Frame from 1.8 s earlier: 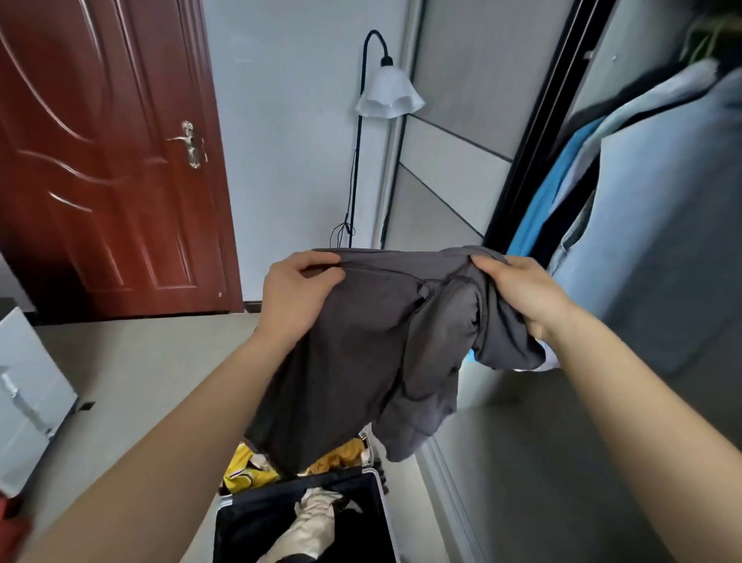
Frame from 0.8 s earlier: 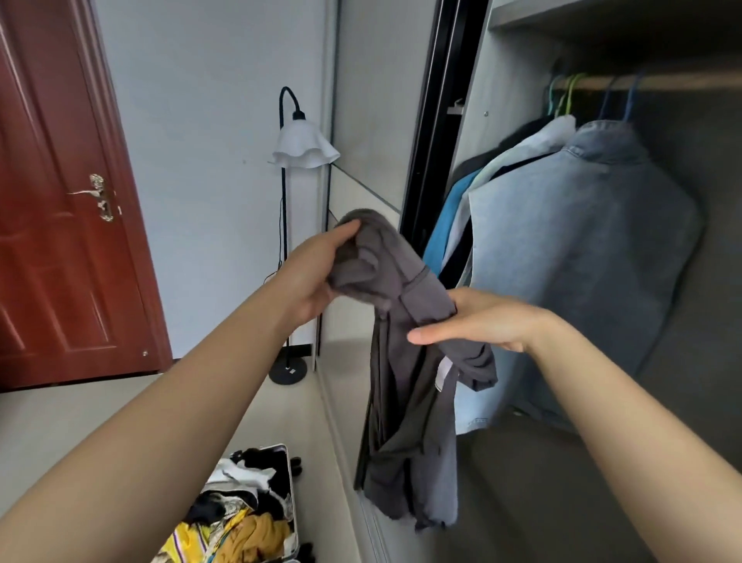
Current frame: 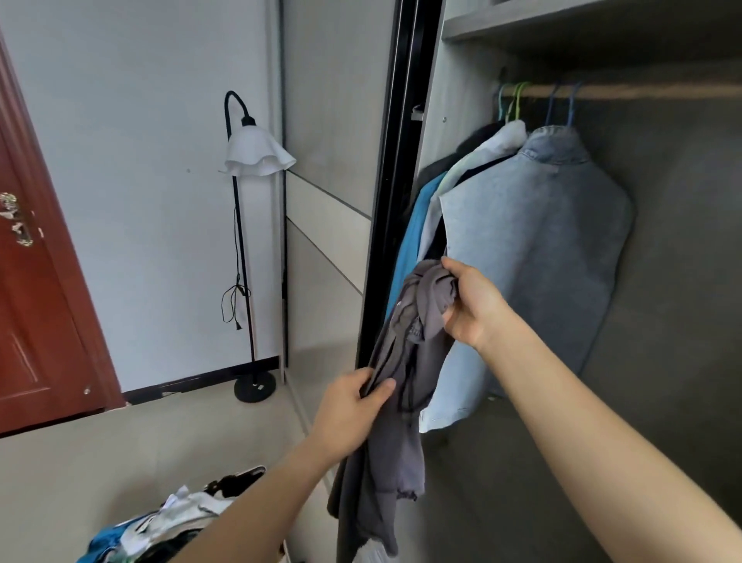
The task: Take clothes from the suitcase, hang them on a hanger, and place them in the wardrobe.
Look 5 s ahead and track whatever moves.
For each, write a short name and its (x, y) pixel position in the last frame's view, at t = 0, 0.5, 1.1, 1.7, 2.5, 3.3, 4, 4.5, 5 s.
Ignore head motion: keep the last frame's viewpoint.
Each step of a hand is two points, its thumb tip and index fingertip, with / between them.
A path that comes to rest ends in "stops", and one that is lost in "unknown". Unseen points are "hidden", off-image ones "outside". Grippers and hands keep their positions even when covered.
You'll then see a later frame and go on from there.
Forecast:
dark gray T-shirt: (400, 389) (413, 406) (407, 402) (523, 352) (505, 311) (438, 375) (384, 416) (383, 428) (380, 432)
pale pink hanger: hidden hidden outside outside outside (595, 234) (453, 297) (431, 304) (415, 290)
left hand: (394, 379)/(390, 390) (385, 293)/(388, 301) (424, 332)/(442, 311) (478, 230)/(484, 225) (527, 228)/(536, 235) (475, 252)/(461, 257) (350, 243)/(353, 243) (301, 296)/(306, 290) (367, 310)/(352, 320)
right hand: (439, 261)/(418, 268) (496, 350)/(506, 359) (487, 394)/(488, 399) (657, 275)/(648, 281) outside (653, 237)/(667, 256) (483, 317)/(494, 339) (450, 296)/(473, 317) (411, 274)/(439, 299)

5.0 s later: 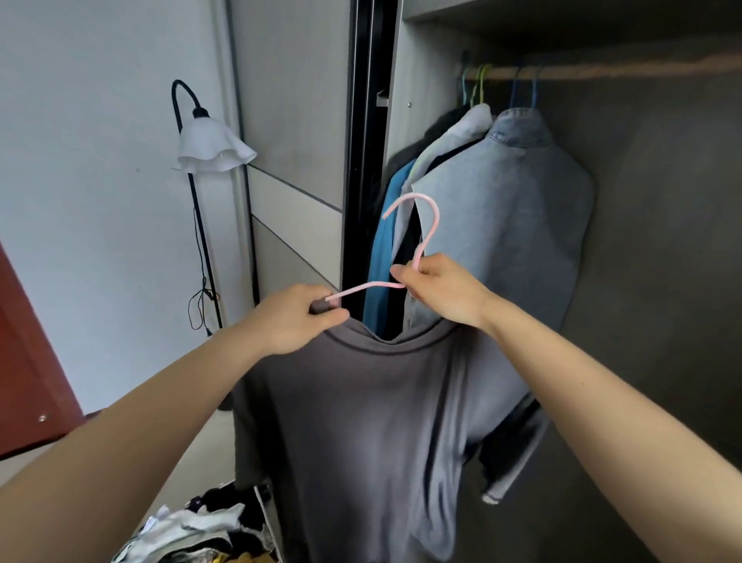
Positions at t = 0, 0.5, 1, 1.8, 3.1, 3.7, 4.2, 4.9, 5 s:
dark gray T-shirt: (371, 435) (339, 409) (375, 410) (567, 425) (484, 247) (471, 252) (489, 257) stops
pale pink hanger: (400, 287) (368, 260) (405, 274) (587, 216) (538, 126) (537, 126) (525, 134) stops
left hand: (347, 309)/(332, 321) (300, 266)/(292, 289) (340, 281)/(331, 304) (533, 267)/(542, 263) (450, 194)/(448, 163) (420, 215)/(419, 225) (298, 388)/(310, 379) outside outside
right hand: (390, 268)/(420, 292) (490, 349)/(489, 340) (454, 320)/(435, 309) (578, 227)/(564, 235) (508, 134)/(507, 136) (499, 147)/(510, 148) (364, 354)/(379, 335) outside outside

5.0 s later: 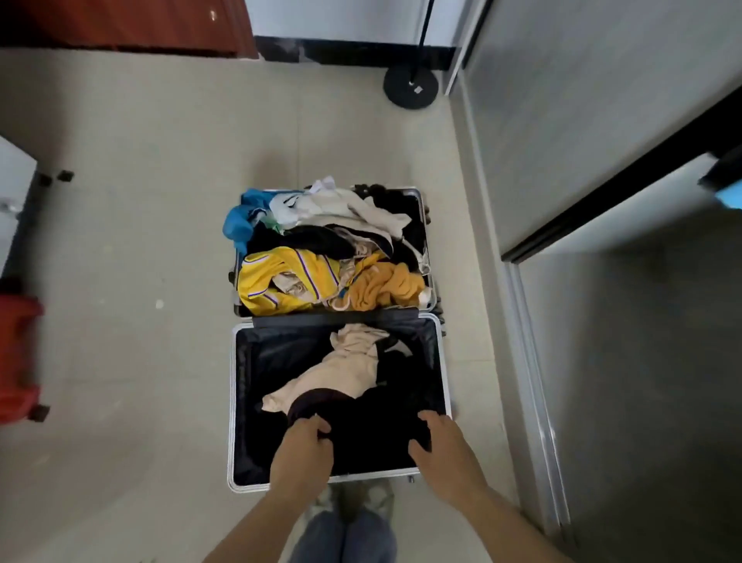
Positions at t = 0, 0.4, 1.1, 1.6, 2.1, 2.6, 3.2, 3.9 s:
cream tank top with purple trim: (334, 371) (334, 371) (331, 354) (271, 384) hidden hidden hidden hidden
left hand: (320, 435)/(329, 422) (320, 409)/(316, 389) (302, 360)/(304, 360) (197, 269)/(203, 274) unknown
right hand: (411, 435)/(417, 409) (377, 410)/(384, 393) (356, 354)/(353, 360) (352, 327)/(384, 316) unknown

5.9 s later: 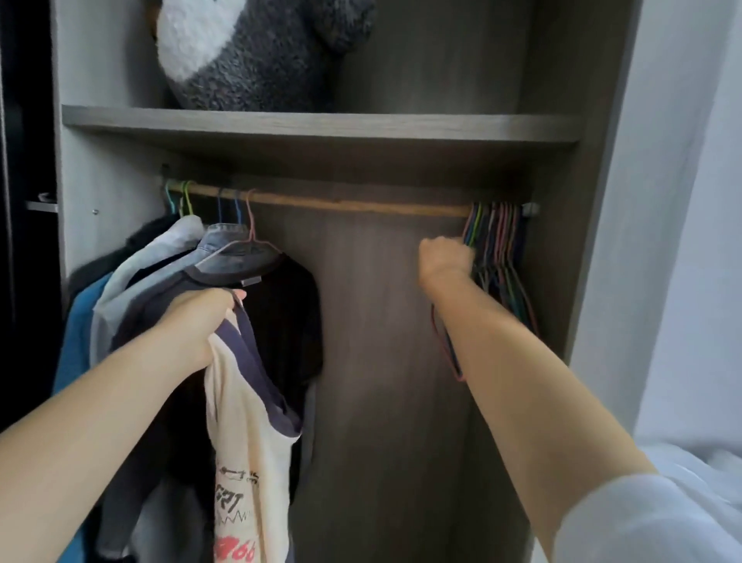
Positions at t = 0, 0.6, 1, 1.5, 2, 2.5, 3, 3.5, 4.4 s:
cream tank top with purple trim: hidden hidden (167, 491) outside outside outside outside outside outside
coral pink hanger: hidden (434, 268) (362, 328) (259, 315) (235, 307) (124, 424) (143, 436) (129, 444) (51, 370)

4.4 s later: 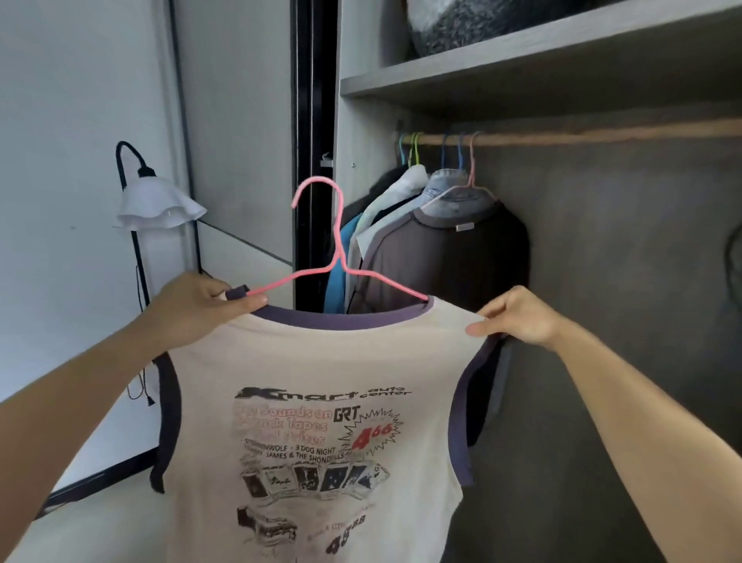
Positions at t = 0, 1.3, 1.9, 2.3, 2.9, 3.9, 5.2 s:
cream tank top with purple trim: (319, 435) (432, 457) (537, 325) (504, 267) (465, 258) (415, 339) (415, 339)
coral pink hanger: (339, 269) (404, 330) (572, 161) (550, 135) (492, 167) hidden hidden
left hand: (267, 292)/(217, 320) (354, 352)/(341, 361) (476, 244)/(487, 255) (462, 205)/(461, 195) (401, 230)/(404, 212) outside outside
right hand: (470, 336)/(468, 328) (437, 374)/(446, 382) (544, 176)/(542, 191) (509, 154)/(502, 172) (450, 185)/(451, 201) outside/(217, 542) outside

